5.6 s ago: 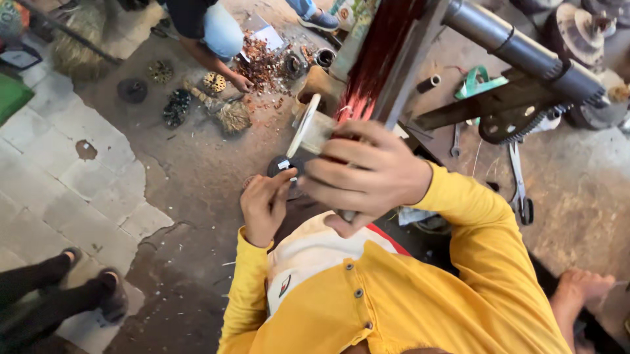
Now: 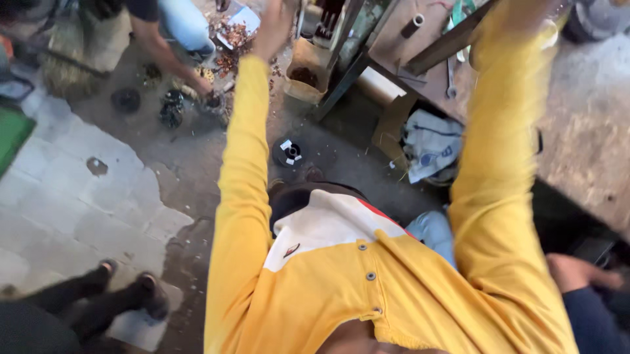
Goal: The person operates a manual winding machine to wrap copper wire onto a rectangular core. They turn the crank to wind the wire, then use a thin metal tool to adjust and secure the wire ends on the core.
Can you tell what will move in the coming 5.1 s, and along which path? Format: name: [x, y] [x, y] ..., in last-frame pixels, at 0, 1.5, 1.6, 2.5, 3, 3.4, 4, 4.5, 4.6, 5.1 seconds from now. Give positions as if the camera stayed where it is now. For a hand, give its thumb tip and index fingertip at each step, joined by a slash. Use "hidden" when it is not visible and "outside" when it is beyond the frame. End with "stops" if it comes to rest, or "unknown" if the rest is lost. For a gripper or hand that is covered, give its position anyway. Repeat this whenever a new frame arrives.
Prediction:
winding core with copper coil and white flanges: [330, 15] [324, 69] [324, 69] hidden hidden [355, 54] [357, 65] [360, 49] [335, 38] [421, 5]
metal crank handle of the winding machine: hidden hidden hidden [467, 95] [470, 91] [518, 88] [562, 32] [464, 92] [471, 104] [575, 22]
left hand: [299, 13]/[296, 1] [293, 95]/[301, 102] [295, 94]/[301, 101] [297, 98]/[300, 106] [288, 110]/[292, 116] [288, 107]/[291, 111] [288, 117]/[291, 116] [288, 117]/[290, 120] stops

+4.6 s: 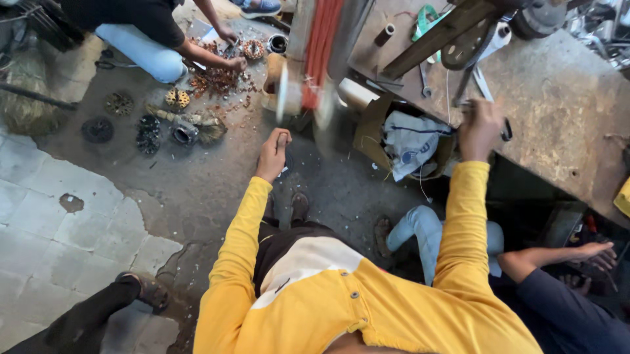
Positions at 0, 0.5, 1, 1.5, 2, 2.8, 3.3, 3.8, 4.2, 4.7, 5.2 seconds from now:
winding core with copper coil and white flanges: [320, 49] [401, 8] [320, 53] [329, 11] [339, 67] [327, 54] [323, 15] hidden hidden hidden hidden
metal crank handle of the winding machine: [463, 96] [553, 8] [446, 80] [560, 13] [459, 72] [541, 18] [463, 95] [556, 10] [457, 79] [559, 28] [452, 71]
left hand: [286, 135]/[288, 138] [285, 137]/[288, 138] [285, 138]/[288, 141] [287, 142]/[289, 144] [287, 144]/[290, 146] [286, 144]/[289, 146] [286, 146]/[288, 150] [288, 148]/[289, 150] [288, 150]/[289, 153] stops
right hand: [471, 109]/[473, 100] [549, 1]/outside [447, 89]/[451, 83] [557, 21]/[564, 5] [448, 74]/[454, 59] [521, 6]/outside [465, 107]/[466, 99] [542, 8]/outside [448, 78]/[458, 69] [565, 34]/[569, 19] [448, 69]/[453, 58]

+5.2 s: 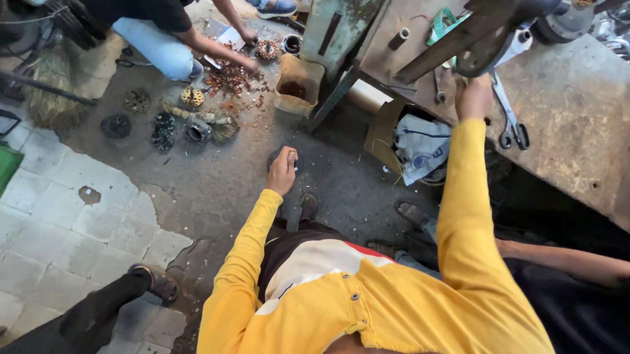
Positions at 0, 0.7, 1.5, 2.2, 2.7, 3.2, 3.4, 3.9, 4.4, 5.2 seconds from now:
winding core with copper coil and white flanges: hidden [352, 65] [336, 57] hidden hidden hidden [335, 51] outside [336, 46] [343, 38]
metal crank handle of the winding machine: [468, 81] [548, 35] [579, 32] [495, 110] [512, 102] [534, 93] [583, 21] [477, 101] [568, 26] [590, 29]
right hand: [464, 78]/[469, 67] [525, 24]/[533, 16] [577, 38]/[586, 23] [505, 116]/[506, 110] unknown

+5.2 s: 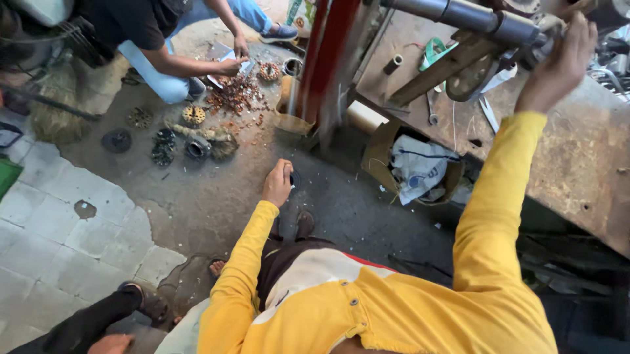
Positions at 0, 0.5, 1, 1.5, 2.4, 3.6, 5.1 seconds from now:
winding core with copper coil and white flanges: [330, 54] [335, 68] [370, 10] [339, 25] [340, 72] [333, 65] [332, 65]
metal crank handle of the winding machine: [559, 37] [454, 104] [560, 25] [466, 116] [457, 109] [506, 116] [559, 60]
left hand: [289, 164]/[289, 166] [288, 165]/[288, 167] [289, 165]/[290, 166] [288, 166]/[289, 167] [288, 169]/[288, 170] [290, 166]/[290, 168] [288, 151]/[287, 149]
right hand: [556, 45]/[572, 21] [455, 115]/[458, 105] [553, 27]/[561, 3] [465, 125]/[467, 120] [458, 117]/[462, 109] [519, 123]/[517, 119] [574, 38]/[563, 41]

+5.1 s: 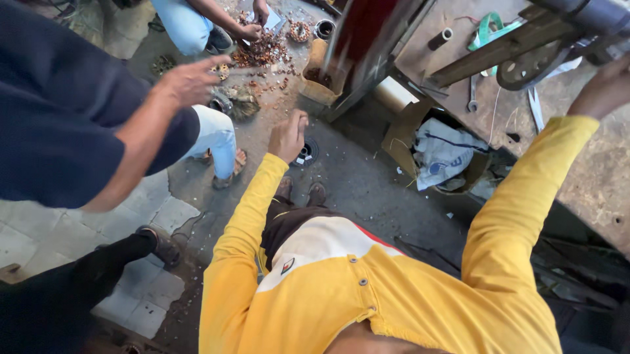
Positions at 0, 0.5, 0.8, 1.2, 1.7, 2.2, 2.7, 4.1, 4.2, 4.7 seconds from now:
winding core with copper coil and white flanges: [364, 34] [361, 31] [414, 36] [376, 52] [372, 60] [361, 80] [355, 73] hidden hidden [391, 68]
left hand: [305, 120]/[304, 118] [303, 135]/[303, 131] [310, 125]/[308, 122] [300, 164]/[298, 162] [298, 171]/[296, 169] [293, 179]/[291, 176] [292, 184]/[291, 181] [291, 198]/[288, 195] [291, 202]/[291, 195] [336, 140]/[351, 135]
right hand: outside/[625, 43] [588, 31]/[622, 10] [434, 58]/[463, 21] [433, 67]/[422, 39] [399, 74]/[420, 32] [383, 91]/[413, 59] [370, 94]/[404, 62] unknown

